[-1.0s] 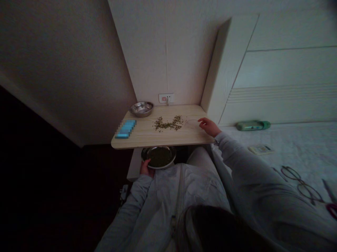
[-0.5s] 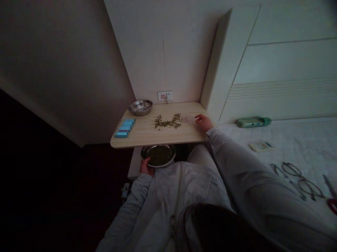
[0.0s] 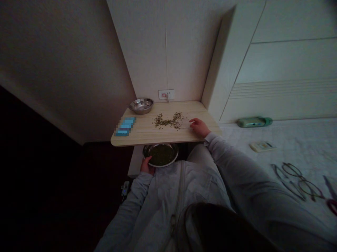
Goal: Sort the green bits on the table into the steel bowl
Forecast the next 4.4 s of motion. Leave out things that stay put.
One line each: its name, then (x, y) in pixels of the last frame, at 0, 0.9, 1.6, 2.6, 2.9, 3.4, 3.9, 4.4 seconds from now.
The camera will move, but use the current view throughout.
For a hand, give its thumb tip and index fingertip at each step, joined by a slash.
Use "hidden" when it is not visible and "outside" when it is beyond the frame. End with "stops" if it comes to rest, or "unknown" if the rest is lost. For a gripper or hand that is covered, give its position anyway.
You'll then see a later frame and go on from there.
clear plastic scoop: (185, 123) (187, 128) (187, 129) (186, 131) (186, 132) (185, 135) (180, 127) (178, 130)
right hand: (192, 126)/(189, 123) (196, 130)/(193, 127) (196, 131)/(194, 128) (196, 133)/(194, 130) (196, 134)/(193, 131) (194, 135)/(192, 133) (188, 127)/(186, 126) (187, 130)/(185, 128)

